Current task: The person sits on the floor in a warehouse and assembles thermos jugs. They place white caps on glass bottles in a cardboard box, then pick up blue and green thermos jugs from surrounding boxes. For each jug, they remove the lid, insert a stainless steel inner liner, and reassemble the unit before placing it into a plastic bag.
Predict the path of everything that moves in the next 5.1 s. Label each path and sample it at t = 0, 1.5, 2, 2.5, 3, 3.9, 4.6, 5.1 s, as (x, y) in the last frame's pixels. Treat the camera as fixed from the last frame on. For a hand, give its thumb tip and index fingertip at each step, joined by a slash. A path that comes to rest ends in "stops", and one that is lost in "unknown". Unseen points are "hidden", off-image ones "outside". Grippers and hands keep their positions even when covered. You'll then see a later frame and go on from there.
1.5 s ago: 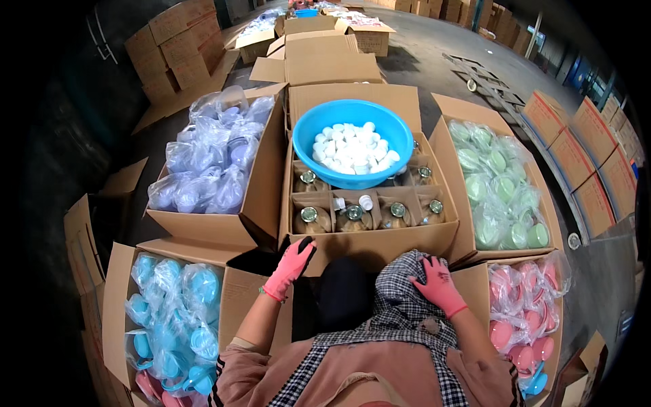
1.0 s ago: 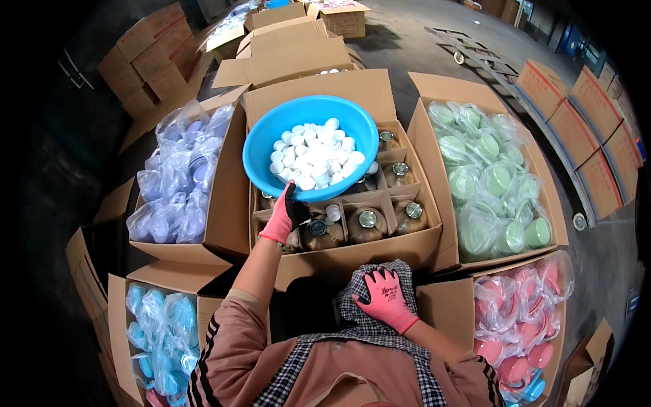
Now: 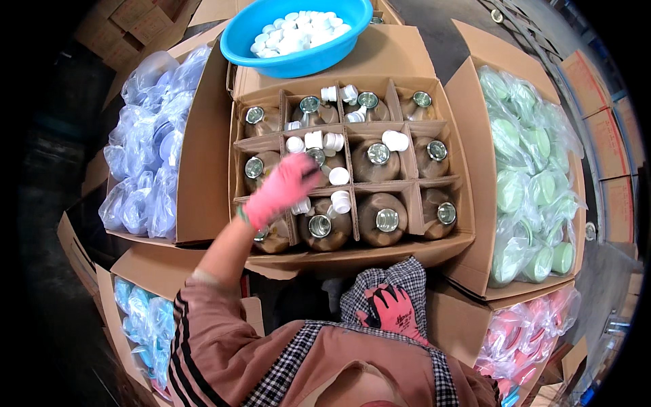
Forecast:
white cap: (301, 206) (257, 225) (253, 233) stops
white cap: (341, 201) (419, 230) (407, 227) (395, 224) (383, 221) stops
white cap: (339, 176) (339, 176) (339, 176) (339, 174) (319, 226) stops
white cap: (313, 140) (313, 140) (313, 140) (313, 140) (313, 140) (311, 137) (250, 173) (254, 169)
white cap: (391, 138) (391, 138) (391, 138) (391, 138) (391, 138) hidden (443, 211) (443, 211)
left hand: (320, 180)/(314, 169) (278, 228)/(266, 214) (305, 206)/(293, 177) (346, 186)/(336, 156) (322, 238)/(318, 211) (330, 149)/(311, 133) (247, 175)/(242, 163) (266, 174)/(250, 162)
right hand: (360, 315)/(368, 293) (430, 219)/(420, 212) (368, 225)/(371, 202) (365, 226)/(374, 204) (389, 147)/(388, 136) (427, 199)/(435, 196) (333, 154)/(333, 136) (329, 160)/(327, 147)

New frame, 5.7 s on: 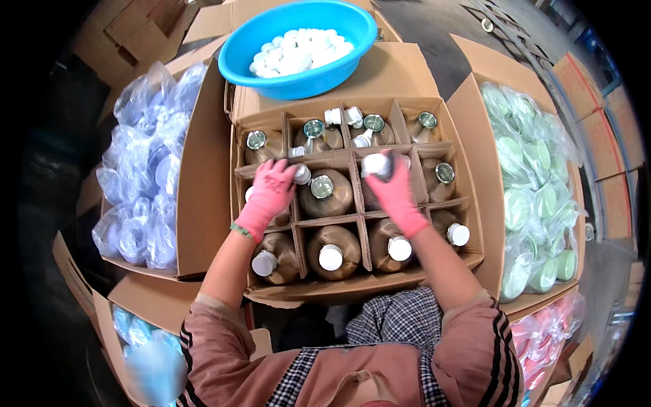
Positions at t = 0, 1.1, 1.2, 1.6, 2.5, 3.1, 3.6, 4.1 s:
white cap: (301, 174) (322, 180) (327, 184) (325, 183) stops
white cap: (375, 165) (453, 170) stops
white cap: (404, 162) (404, 162) (399, 162) (405, 157) (397, 169) (390, 179) stops
white cap: (298, 152) (298, 152) (298, 152) (298, 152) (286, 132) (277, 118) (265, 127) (255, 136)
white cap: (362, 140) (362, 140) (362, 140) (362, 140) (362, 140) (364, 137) (366, 131) (430, 116)
left hand: (292, 185)/(294, 167) (327, 195)/(324, 171) (326, 196)/(321, 175) (323, 200)/(320, 169) (322, 149)/(309, 131) (291, 116)/(278, 112) (275, 139)/(261, 130) (305, 125)/(295, 104)
right hand: (366, 175)/(381, 156) (415, 165)/(415, 148) (407, 168)/(403, 156) (402, 171)/(410, 147) (370, 184)/(377, 173) (361, 139)/(360, 138) (370, 143)/(368, 113) (426, 123)/(436, 109)

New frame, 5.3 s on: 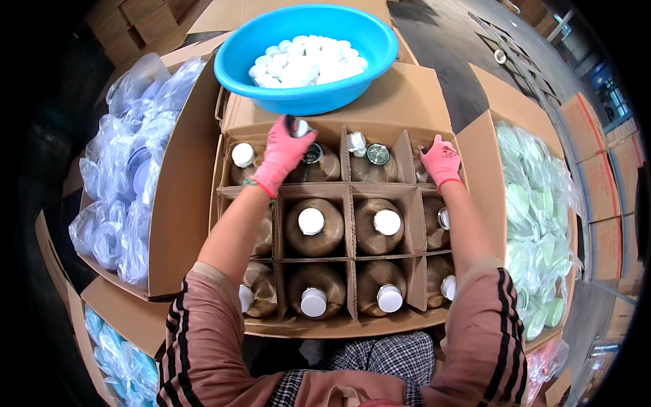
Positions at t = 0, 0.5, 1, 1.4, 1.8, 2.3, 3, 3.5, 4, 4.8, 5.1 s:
light blue thermos jug body: hidden hidden hidden hidden hidden hidden (186, 370) (186, 370) (206, 380) (78, 348) outside
clear plastic bag: hidden hidden hidden hidden hidden hidden (188, 368) (188, 368) (210, 376) (58, 305) (90, 363)
white cap: (299, 128) hidden hidden hidden hidden (307, 154) stops
white cap: (356, 142) (362, 139) (367, 136) (378, 148) (371, 151) (373, 150) (376, 162) stops
left hand: (314, 130)/(297, 126) (326, 165)/(312, 138) (331, 157)/(314, 143) (332, 156)/(315, 131) (333, 159)/(317, 133) (341, 215)/(320, 171) (272, 384)/(255, 370) outside outside unknown
right hand: (421, 149)/(437, 143) (355, 141)/(352, 132) (365, 144)/(373, 119) (378, 149)/(385, 136) (360, 162)/(378, 134) (369, 150)/(385, 139) (399, 367)/(413, 342) (382, 374)/(397, 356) (372, 387)/(384, 371) outside outside

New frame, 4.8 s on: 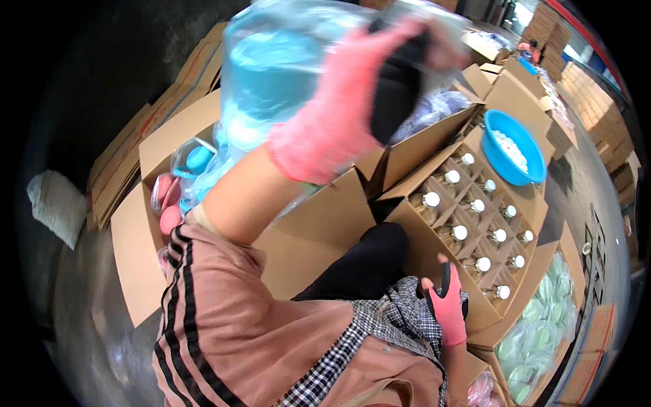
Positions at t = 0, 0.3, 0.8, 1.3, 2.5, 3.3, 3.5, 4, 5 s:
light blue thermos jug body: (275, 92) (508, 164) (405, 242) (407, 285) (427, 306) (427, 311) (431, 319) (484, 254) (421, 297)
blue thermos screw base: hidden hidden hidden hidden (413, 271) (408, 263) (411, 268) (499, 174) (482, 260)
clear plastic bag: (300, 66) (530, 150) (407, 227) (385, 310) (382, 282) (387, 291) (388, 290) (372, 251) hidden
right hand: (423, 282)/(443, 257) (461, 260)/(490, 232) (434, 297)/(441, 283) (445, 305)/(442, 296) (491, 358)/(511, 356) (483, 333)/(500, 321) (454, 331)/(468, 309) (519, 307)/(531, 305) (504, 274)/(494, 265)

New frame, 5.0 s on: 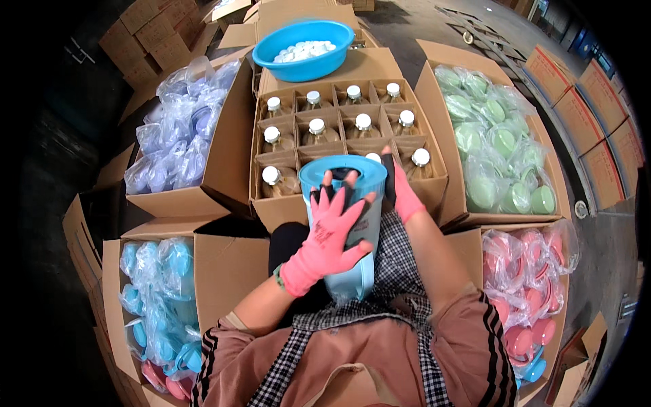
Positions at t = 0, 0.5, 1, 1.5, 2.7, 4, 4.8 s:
light blue thermos jug body: (348, 249) (338, 237) (338, 237) (338, 237) (338, 237) (338, 237) (336, 252)
blue thermos screw base: (343, 175) (323, 139) (302, 132) (300, 135) (215, 168) (322, 141) (333, 183)
silvery glass thermos liner: (417, 167) (417, 167) (417, 167) (413, 170) (295, 120) (328, 187) hidden
left hand: (348, 214)/(350, 183) (303, 179)/(293, 146) (287, 151)/(287, 142) (283, 155)/(286, 148) (231, 148)/(244, 142) (293, 151)/(290, 122) (310, 229)/(306, 176)
right hand: (386, 151)/(368, 157) (370, 145)/(375, 98) (319, 139)/(336, 119) (407, 168)/(418, 149) (355, 141)/(347, 151) (364, 109)/(345, 125) (364, 220)/(361, 174)

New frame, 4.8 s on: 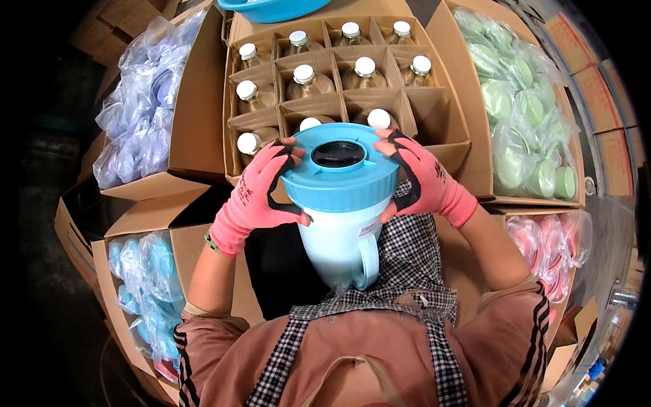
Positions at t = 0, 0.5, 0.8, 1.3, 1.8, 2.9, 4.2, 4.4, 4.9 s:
light blue thermos jug body: (342, 234) (337, 238) (339, 242) (346, 235) (337, 228) (360, 239) (420, 205) (423, 204) (413, 205)
blue thermos screw base: (339, 163) (339, 168) (340, 170) (337, 168) (321, 168) (362, 210) (510, 158) (517, 155) (501, 170)
left hand: (308, 223)/(299, 154) (315, 226)/(307, 179) (327, 233)/(322, 191) (324, 192)/(308, 165) (260, 144)/(271, 140) (318, 156)/(347, 165) (336, 276)/(317, 237) (348, 262)/(320, 235) (137, 220)/(136, 204)
right hand: (381, 213)/(379, 150) (384, 212)/(380, 169) (376, 221)/(375, 180) (380, 115)/(345, 124) (385, 153)/(366, 146) (355, 207)/(369, 201) (434, 284)/(433, 294) (437, 285)/(434, 277) (413, 292)/(414, 284)

